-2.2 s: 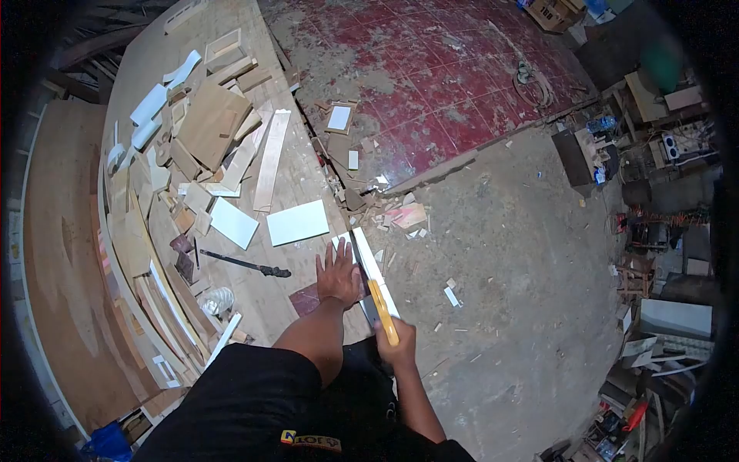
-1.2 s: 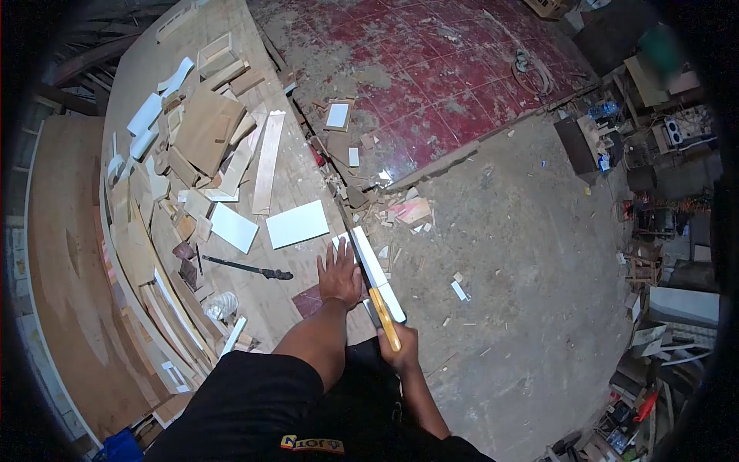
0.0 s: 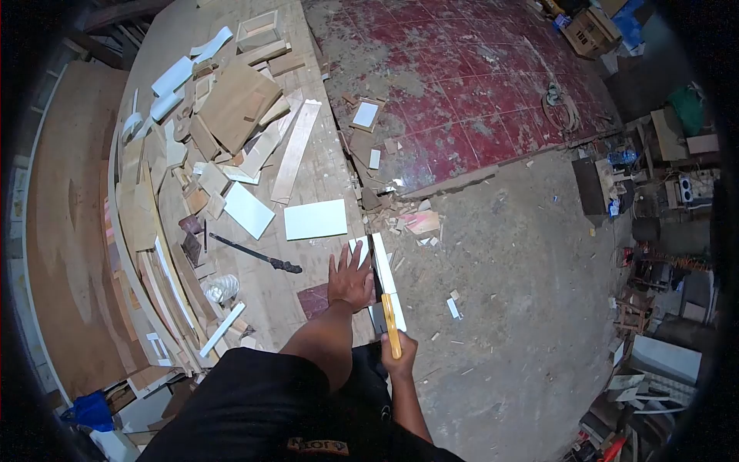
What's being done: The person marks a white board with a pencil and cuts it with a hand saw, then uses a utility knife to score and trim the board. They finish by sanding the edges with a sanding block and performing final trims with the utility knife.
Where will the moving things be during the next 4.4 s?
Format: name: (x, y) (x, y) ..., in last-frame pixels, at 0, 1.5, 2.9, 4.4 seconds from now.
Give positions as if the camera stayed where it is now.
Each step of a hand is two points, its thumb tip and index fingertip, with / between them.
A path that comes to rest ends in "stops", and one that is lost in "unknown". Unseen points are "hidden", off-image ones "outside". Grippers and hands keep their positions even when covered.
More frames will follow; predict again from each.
hand saw with yellow handle: (386, 298) (381, 269) (388, 303) (378, 260)
right hand: (383, 331)/(385, 337) (381, 302)/(385, 310) (389, 338)/(392, 346) (377, 293)/(381, 302)

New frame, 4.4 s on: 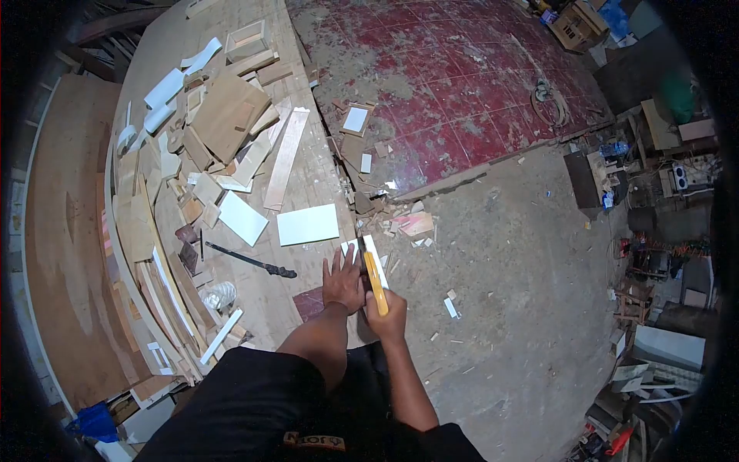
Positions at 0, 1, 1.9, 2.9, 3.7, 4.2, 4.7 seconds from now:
hand saw with yellow handle: (368, 261) (375, 283) (376, 282) (367, 252) (378, 298) (376, 284) (371, 272)
right hand: (369, 293)/(374, 302) (374, 317)/(379, 325) (375, 318)/(380, 326) (366, 285)/(372, 297) (376, 336)/(382, 342) (376, 320)/(383, 330) (372, 310)/(377, 318)

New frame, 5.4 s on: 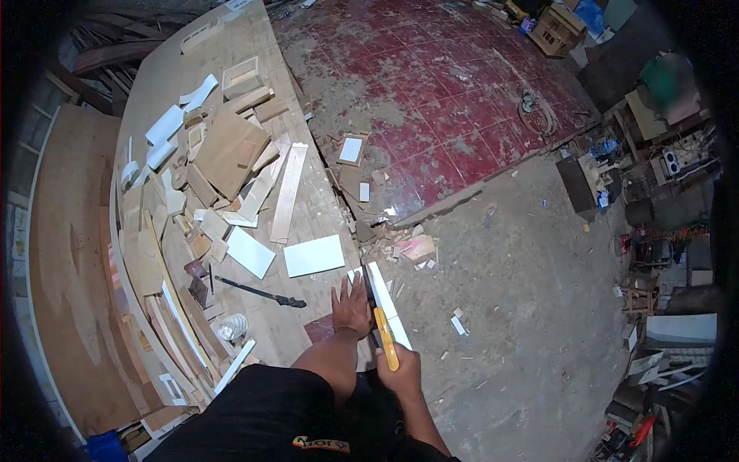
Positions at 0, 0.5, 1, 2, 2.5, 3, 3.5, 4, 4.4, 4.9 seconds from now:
hand saw with yellow handle: (379, 313) (378, 319) (377, 295) (372, 294) (372, 292) (391, 325) (382, 319) (378, 308) stops
right hand: (378, 347)/(387, 354) (377, 356)/(384, 363) (380, 328)/(385, 335) (364, 321)/(373, 326) (368, 322)/(376, 327) (393, 363)/(397, 367) (382, 356)/(389, 360) (379, 343)/(385, 346) (386, 339)/(391, 344) (380, 341)/(386, 348)

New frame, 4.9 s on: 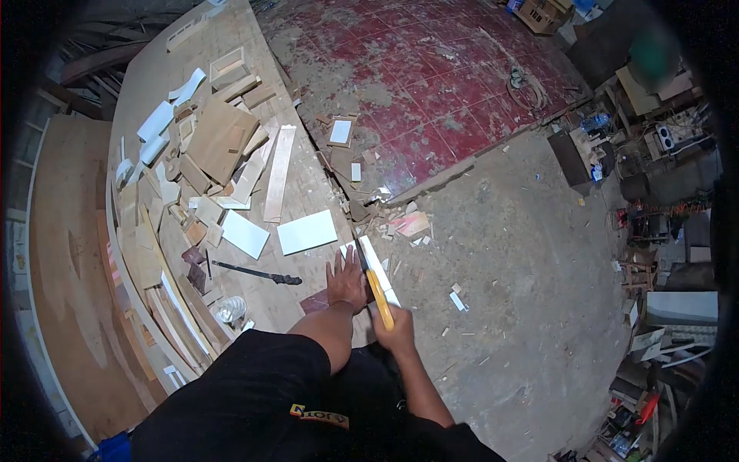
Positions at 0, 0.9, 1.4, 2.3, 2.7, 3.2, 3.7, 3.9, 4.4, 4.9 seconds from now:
hand saw with yellow handle: (372, 277) (375, 289) (379, 279) (371, 260) (382, 287) (385, 297) (380, 288) (371, 267) (367, 260) (362, 260)
right hand: (374, 310)/(381, 318) (378, 323)/(384, 328) (383, 313)/(389, 320) (374, 292)/(383, 300) (385, 326)/(391, 331) (388, 334)/(395, 339) (382, 322)/(389, 328) (373, 301)/(380, 307) (364, 288)/(371, 292) (362, 287)/(370, 293)

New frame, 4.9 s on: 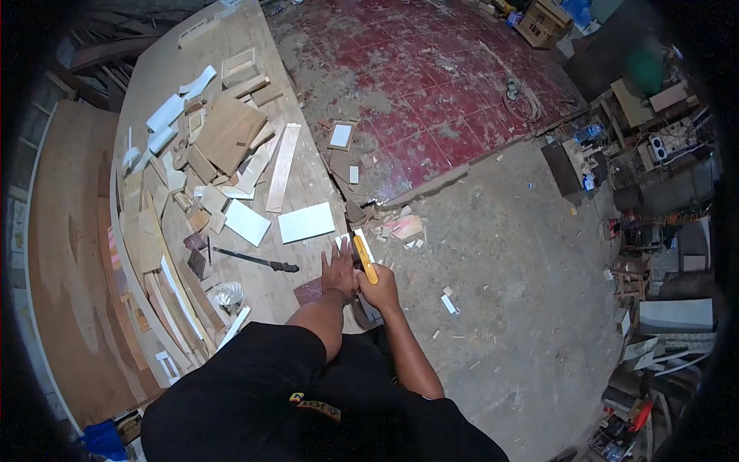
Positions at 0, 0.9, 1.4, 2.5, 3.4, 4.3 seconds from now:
hand saw with yellow handle: (358, 245) (358, 247) (362, 248) (377, 278) (364, 248) (375, 266)
right hand: (357, 270)/(364, 277) (357, 278)/(365, 283) (362, 278)/(369, 285) (379, 311)/(384, 317) (363, 279)/(370, 283) (379, 301)/(385, 306)

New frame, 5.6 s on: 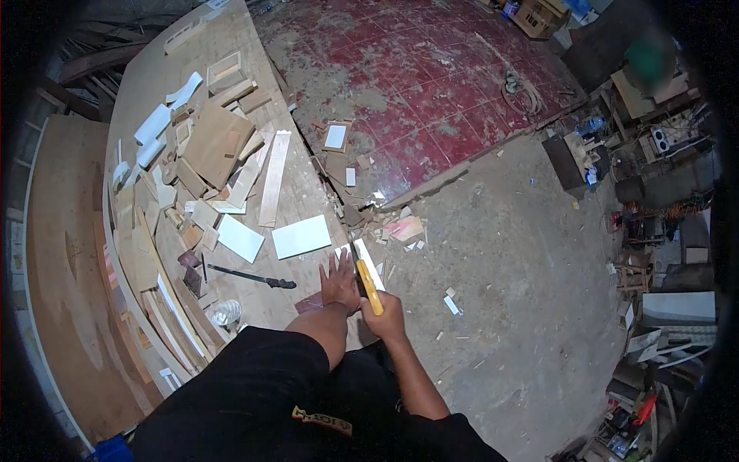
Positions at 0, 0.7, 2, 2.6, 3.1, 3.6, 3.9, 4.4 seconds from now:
hand saw with yellow handle: (363, 268) (361, 266) (353, 256) (358, 257) (356, 254) (362, 260) (373, 290) (379, 299)
right hand: (364, 299)/(372, 306) (359, 293)/(368, 296) (352, 282)/(360, 287) (360, 285)/(368, 291) (355, 277)/(363, 282) (365, 286)/(373, 294) (377, 327)/(385, 333) (383, 336)/(392, 344)

